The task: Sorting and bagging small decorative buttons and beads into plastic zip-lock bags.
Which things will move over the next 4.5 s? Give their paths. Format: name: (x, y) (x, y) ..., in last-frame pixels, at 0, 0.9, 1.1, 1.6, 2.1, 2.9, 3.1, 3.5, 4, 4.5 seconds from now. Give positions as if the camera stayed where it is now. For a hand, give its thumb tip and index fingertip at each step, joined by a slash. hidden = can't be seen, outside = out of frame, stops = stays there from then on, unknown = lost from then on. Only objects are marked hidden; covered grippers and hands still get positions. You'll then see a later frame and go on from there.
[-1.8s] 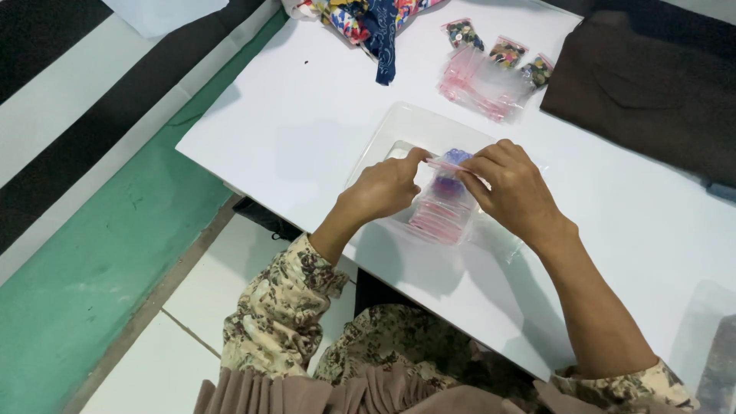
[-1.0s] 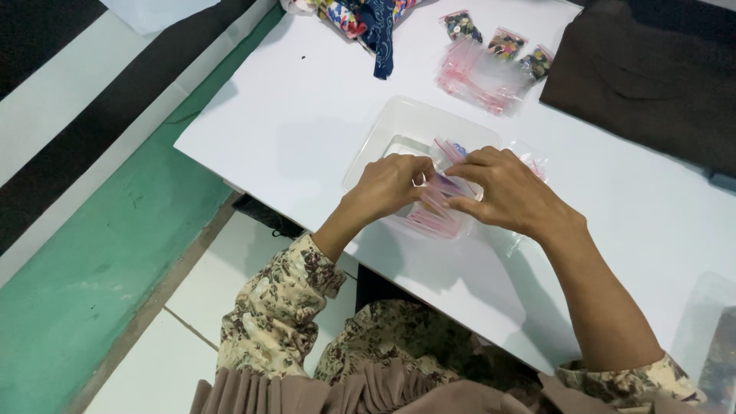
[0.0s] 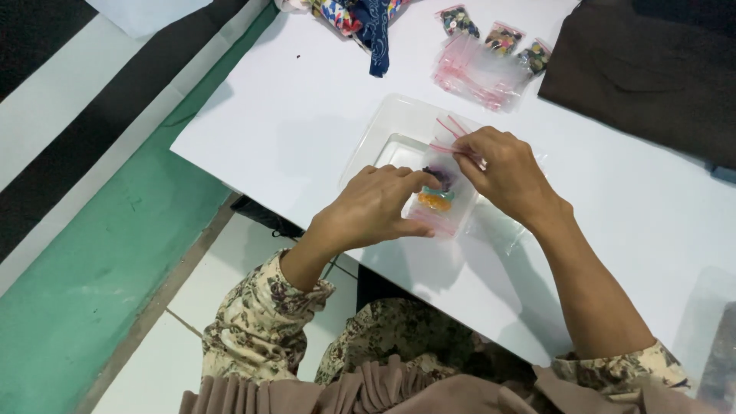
bunch of filled zip-lock bags: (442, 186) (439, 182) (429, 183) (431, 188) stops
left hand: (433, 234)/(434, 186) (435, 172)/(429, 162) (425, 185)/(415, 147) (408, 218)/(415, 176) (407, 228)/(420, 162) (400, 191)/(405, 184) (402, 196)/(404, 185) (384, 175)/(414, 150) (387, 164)/(418, 157) (386, 175)/(415, 169)
right hand: (460, 157)/(456, 152) (443, 179)/(435, 153) (440, 182)/(425, 147) (438, 197)/(434, 136) (439, 190)/(421, 141) (460, 164)/(439, 142) (461, 161)/(441, 152) (461, 160)/(437, 168) (429, 172)/(427, 166) (453, 149)/(461, 163)

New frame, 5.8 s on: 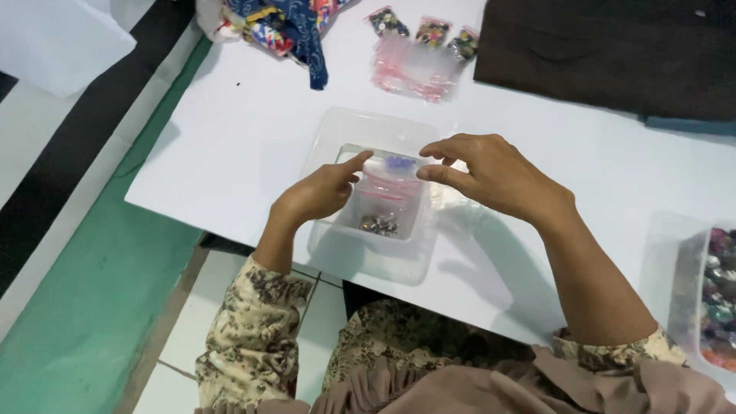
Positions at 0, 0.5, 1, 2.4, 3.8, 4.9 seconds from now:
left hand: (344, 189)/(367, 152) (581, 237)/(640, 218) (716, 300)/outside (728, 293)/outside outside outside
right hand: (418, 170)/(423, 155) (629, 252)/(615, 218) outside outside outside outside

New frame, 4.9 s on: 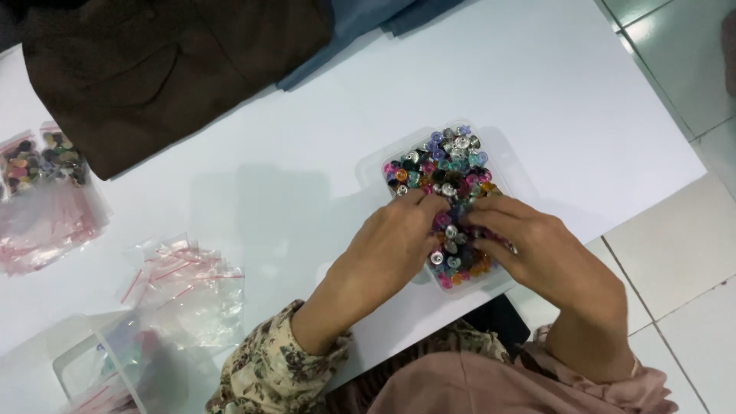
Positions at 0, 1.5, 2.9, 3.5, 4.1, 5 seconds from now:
small metallic button: hidden hidden hidden hidden (434, 175) (427, 226)
small metallic button: hidden hidden hidden hidden (472, 163) (454, 209)
left hand: (434, 240)/(446, 210) (418, 187)/(423, 156) (430, 191)/(435, 181) (426, 188)/(433, 182) (430, 183)/(437, 164) (424, 229)/(436, 208)
right hand: (479, 244)/(464, 222) (470, 194)/(450, 186) (452, 190)/(449, 178) (448, 189)/(450, 185) (481, 169)/(479, 162) (467, 216)/(463, 206)

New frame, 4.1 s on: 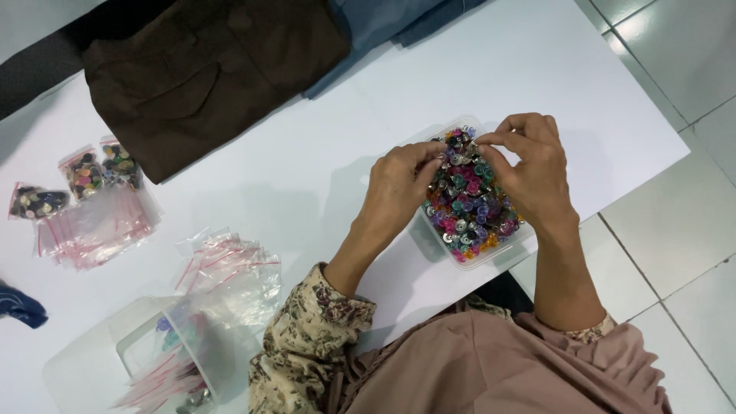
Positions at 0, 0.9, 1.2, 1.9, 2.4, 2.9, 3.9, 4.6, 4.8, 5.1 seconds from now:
small metallic button: (443, 154) (440, 188) (436, 236) (326, 222) (320, 219) stops
small metallic button: (475, 144) (461, 179) (454, 224) (332, 218) (330, 215) stops
small metallic button: hidden hidden hidden hidden hidden hidden hidden (363, 212) (331, 236) (324, 240)
small metallic button: hidden hidden hidden hidden hidden hidden hidden (391, 210) (345, 239) (338, 235)
left hand: (439, 160)/(445, 144) (438, 191)/(447, 173) (429, 244)/(439, 229) (321, 234)/(321, 220) (319, 228)/(316, 217) (337, 221)/(341, 211) (440, 143)/(444, 139) (357, 223)/(351, 221) (324, 249)/(317, 247) (310, 249)/(312, 249)
right hand: (483, 148)/(481, 141) (473, 183)/(469, 174) (449, 239)/(458, 236) (329, 228)/(321, 217) (332, 218)/(321, 212) (362, 244)/(346, 230) (477, 165)/(468, 154) (393, 212)/(394, 205) (347, 243)/(345, 240) (339, 234)/(339, 231)

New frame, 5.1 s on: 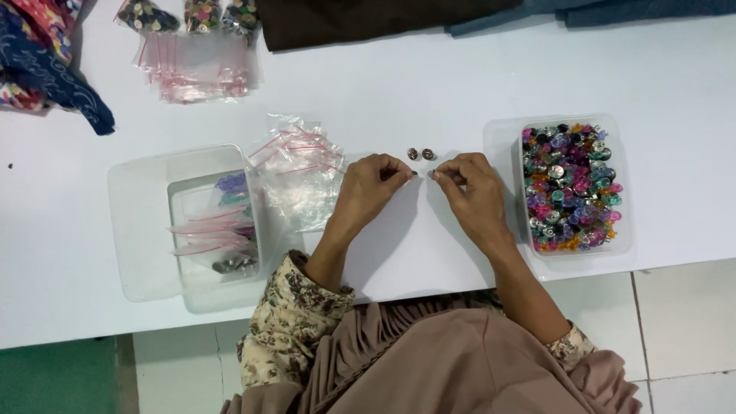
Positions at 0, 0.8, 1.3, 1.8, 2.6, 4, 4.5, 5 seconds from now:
small metallic button: hidden hidden hidden hidden (602, 163) (424, 188) stops
left hand: (408, 173)/(407, 175) (442, 163)/(447, 157) (563, 224)/(574, 207) (581, 173)/(585, 163) (596, 142)/(585, 140) (403, 193)/(397, 198) (431, 193)/(435, 187) (558, 223)/(564, 216)
right hand: (438, 172)/(440, 170) (465, 187)/(465, 172) (593, 229)/(601, 213) (629, 160)/(628, 156) (616, 170)/(621, 156) (428, 192)/(426, 194) (455, 215)/(451, 213) (594, 238)/(597, 228)

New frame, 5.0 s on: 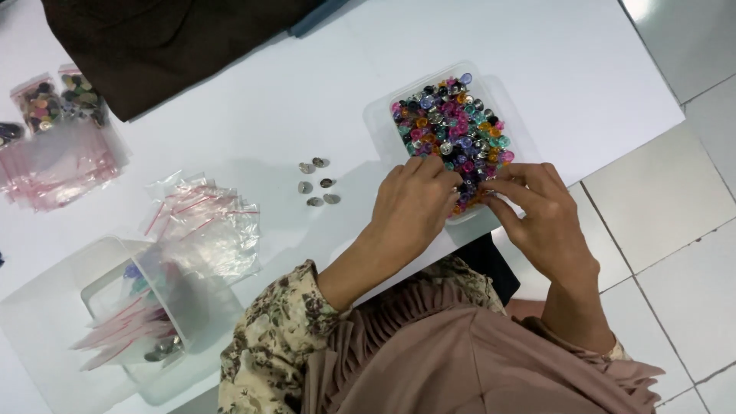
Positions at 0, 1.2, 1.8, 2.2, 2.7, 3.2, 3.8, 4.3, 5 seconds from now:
small metallic button: hidden hidden hidden hidden (476, 180) (337, 228) (316, 230) (313, 220) (313, 220)
small metallic button: hidden hidden hidden (497, 167) (498, 176) (374, 231) (329, 221) (333, 214) (333, 214)
left hand: (452, 192)/(455, 183) (471, 184)/(474, 170) (462, 175)/(464, 166) (466, 179)/(470, 167) (473, 181)/(463, 178) (330, 233)/(326, 235) (302, 236)/(300, 233) (378, 228)/(378, 221) (450, 176)/(451, 181)
right hand: (488, 194)/(485, 185) (501, 182)/(495, 171) (488, 168)/(488, 164) (502, 170)/(505, 165) (499, 177)/(503, 171) (381, 228)/(377, 225) (333, 220)/(336, 218) (398, 238)/(391, 227) (487, 178)/(481, 173)

